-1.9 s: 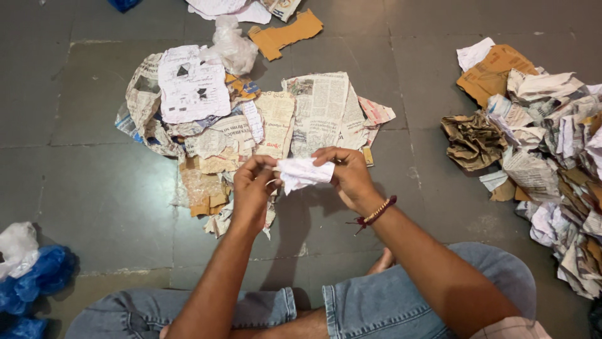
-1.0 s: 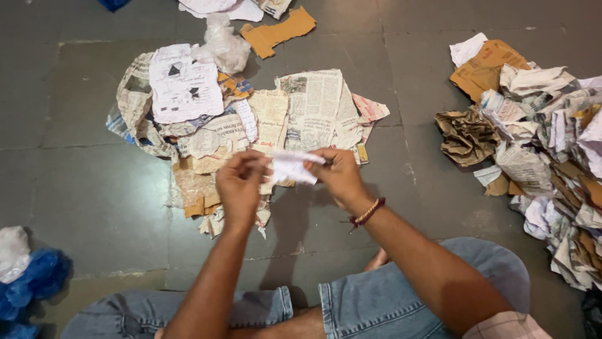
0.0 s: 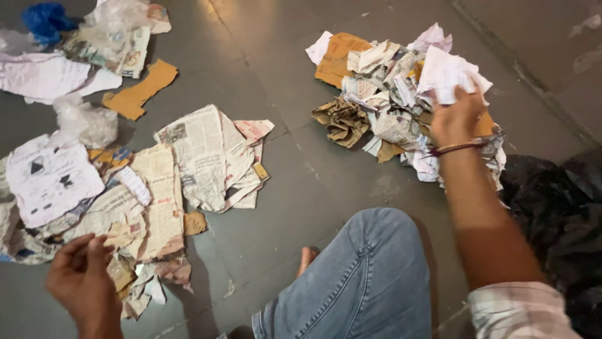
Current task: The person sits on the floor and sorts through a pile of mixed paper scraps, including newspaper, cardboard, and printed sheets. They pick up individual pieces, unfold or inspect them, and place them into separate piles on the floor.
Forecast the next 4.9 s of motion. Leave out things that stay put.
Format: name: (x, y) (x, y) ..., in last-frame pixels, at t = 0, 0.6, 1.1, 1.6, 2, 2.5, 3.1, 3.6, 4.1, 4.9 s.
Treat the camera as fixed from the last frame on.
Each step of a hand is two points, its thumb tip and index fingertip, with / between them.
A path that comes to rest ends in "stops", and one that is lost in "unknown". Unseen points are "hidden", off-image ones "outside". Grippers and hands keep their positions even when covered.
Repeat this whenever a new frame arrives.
small white paper scrap: (446, 94) (395, 107) (386, 120) stops
small pinkish newspaper scrap: (254, 130) (254, 130) (254, 130) (254, 130) (252, 124) (247, 125) (225, 137) (192, 212) (180, 216) (188, 208)
left hand: (97, 244)/(93, 240) (97, 238)/(97, 236) (105, 235)/(102, 230) (127, 229)/(126, 225) (133, 227)/(134, 221) (144, 229)/(143, 223) (143, 230)/(142, 223) (174, 233)/(169, 213) (169, 230)/(166, 222) (185, 233)/(181, 231)
right hand: (458, 87)/(469, 69) (405, 121)/(403, 93) (339, 115)/(334, 92) (256, 151)/(248, 133) (262, 143)/(258, 130) (249, 149)/(241, 126) (226, 121)/(223, 121) (199, 190)/(196, 197) (193, 214)/(192, 198) (190, 217)/(183, 196)

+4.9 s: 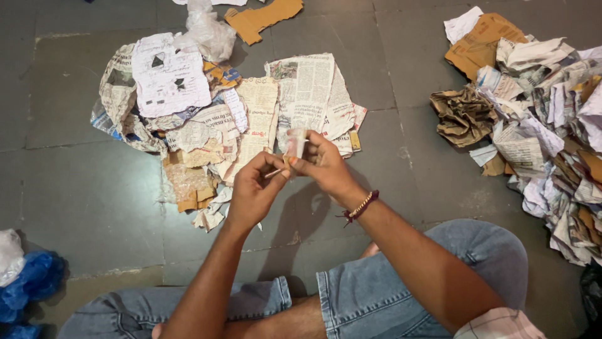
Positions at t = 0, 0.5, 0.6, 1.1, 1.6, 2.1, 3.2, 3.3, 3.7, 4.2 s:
small pinkish newspaper scrap: (293, 151) (266, 142) (283, 145) (339, 114) (554, 79) (527, 92) hidden hidden hidden hidden
folded newspaper sheet: (303, 92) (303, 92) (303, 92) (303, 92) (303, 92) (303, 92) (303, 92) (303, 104) (303, 87) (293, 150)
long torn newspaper strip: (340, 108) (340, 108) (340, 108) (340, 108) (340, 108) (340, 108) (340, 108) (340, 112) (310, 99) (228, 137)
left hand: (286, 173)/(284, 170) (256, 154)/(254, 151) (274, 159)/(272, 157) (256, 153)/(257, 146) (239, 149)/(238, 144) (241, 149)/(240, 143) (248, 158)/(249, 154) (248, 160)/(248, 154) (247, 160)/(245, 152) (226, 148)/(224, 135)
right hand: (294, 160)/(291, 137) (300, 146)/(299, 133) (293, 156)/(291, 133) (338, 124)/(337, 114) (553, 101)/(558, 96) (509, 107)/(523, 88) (320, 162)/(309, 151) (323, 156)/(315, 148) (322, 110)/(321, 106) (364, 82)/(341, 82)

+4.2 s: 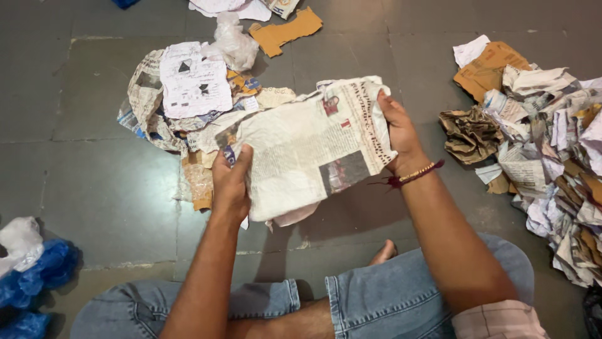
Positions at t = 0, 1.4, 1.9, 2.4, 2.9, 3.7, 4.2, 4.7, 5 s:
folded newspaper sheet: (310, 151) (301, 149) (319, 162) (316, 155) (313, 154) (332, 159) (291, 155) (300, 178) (313, 157)
left hand: (247, 145)/(244, 133) (234, 160)/(243, 126) (245, 147)/(276, 140) (268, 162)/(262, 147) (245, 166)/(243, 169) (313, 197)/(305, 135) (276, 171)/(264, 139) (249, 180)/(259, 175) (242, 148)/(239, 137)
right hand: (383, 90)/(360, 89) (306, 146)/(300, 130) (373, 128)/(364, 121) (372, 133)/(366, 117) (372, 144)/(371, 135) (343, 141)/(336, 124) (313, 162)/(309, 139) (346, 148)/(346, 149) (354, 139)/(355, 137)

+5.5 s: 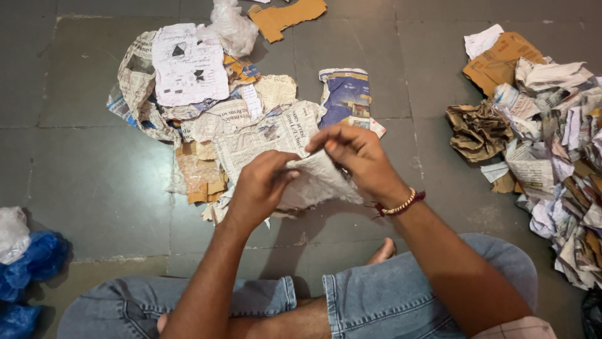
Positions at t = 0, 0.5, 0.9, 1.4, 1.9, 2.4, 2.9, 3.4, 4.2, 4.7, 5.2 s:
folded newspaper sheet: (318, 181) (322, 186) (329, 167) (433, 82) outside outside outside outside hidden hidden hidden
long torn newspaper strip: (265, 139) (265, 139) (265, 139) (265, 139) (265, 139) (265, 139) (265, 139) (265, 139) (318, 121) (339, 124) (270, 117)
left hand: (298, 175)/(297, 158) (294, 169)/(286, 162) (280, 158)/(272, 156) (250, 143)/(249, 141) (255, 149)/(254, 142) (260, 160)/(259, 152) (267, 159)/(267, 149) (288, 193)/(285, 155) (250, 143)/(253, 137) (252, 141)/(249, 136) (163, 141)/(171, 121)
right hand: (328, 149)/(315, 147) (343, 127)/(340, 129) (359, 113)/(355, 115) (480, 78)/(460, 70) outside (592, 139)/outside outside (360, 140)/(365, 122) (339, 141)/(343, 124) (357, 129)/(354, 123) (375, 126)/(373, 123)

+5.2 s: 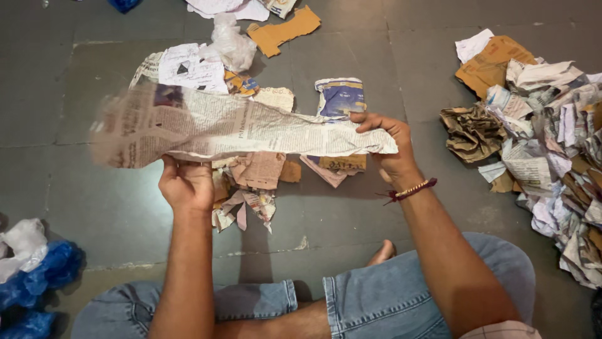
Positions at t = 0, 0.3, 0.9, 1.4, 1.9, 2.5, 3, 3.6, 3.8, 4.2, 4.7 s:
long torn newspaper strip: (245, 127) (242, 133) (308, 174) (311, 177) (278, 159) (291, 160) (289, 150) (287, 177) (294, 174) (334, 120) (278, 153)
left hand: (162, 154)/(170, 134) (158, 146)/(171, 122) (276, 186)/(302, 170) (321, 211)/(310, 163) (266, 160)/(266, 153) (270, 167)/(258, 144) (266, 167)/(260, 155) (261, 154)/(261, 148) (253, 150)/(251, 146) (279, 164)/(271, 138) (265, 165)/(270, 153)
right hand: (363, 131)/(361, 129) (355, 144)/(354, 138) (352, 164)/(332, 106) (318, 170)/(311, 146) (320, 157)/(338, 101) (310, 163)/(312, 144) (317, 167)/(315, 140) (304, 185)/(298, 154) (315, 171)/(313, 150) (335, 140)/(343, 117) (312, 175)/(297, 150)

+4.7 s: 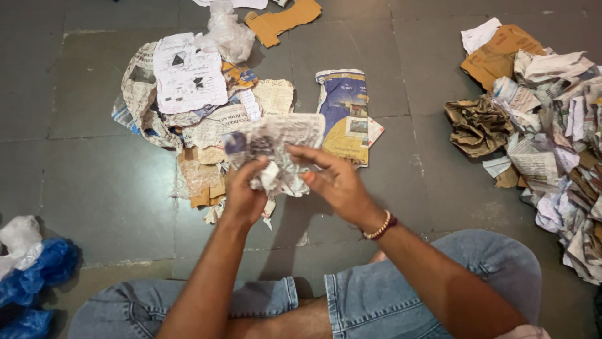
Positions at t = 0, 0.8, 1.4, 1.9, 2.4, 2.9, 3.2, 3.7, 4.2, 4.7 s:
long torn newspaper strip: (277, 151) (315, 155) (577, 53) outside outside (593, 84) stops
blue and yellow printed paper: (343, 117) (343, 117) (343, 117) (343, 117) (343, 117) (343, 117) (338, 114) (327, 98) (316, 149) (255, 138)
left hand: (264, 162)/(269, 150) (265, 158)/(260, 143) (246, 149)/(243, 140) (245, 151)/(234, 131) (246, 148)/(237, 131) (244, 148)/(237, 131) (250, 149)/(243, 132) (250, 151)/(246, 136) (290, 179)/(256, 124) (264, 151)/(260, 145)
right hand: (312, 174)/(296, 148) (321, 154)/(322, 138) (567, 73)/(578, 59) (548, 118)/(583, 88) (524, 84)/(568, 51) (352, 141)/(362, 117) (351, 157)/(343, 144) (332, 137)/(334, 129) (348, 133)/(334, 128) (321, 132)/(313, 129)

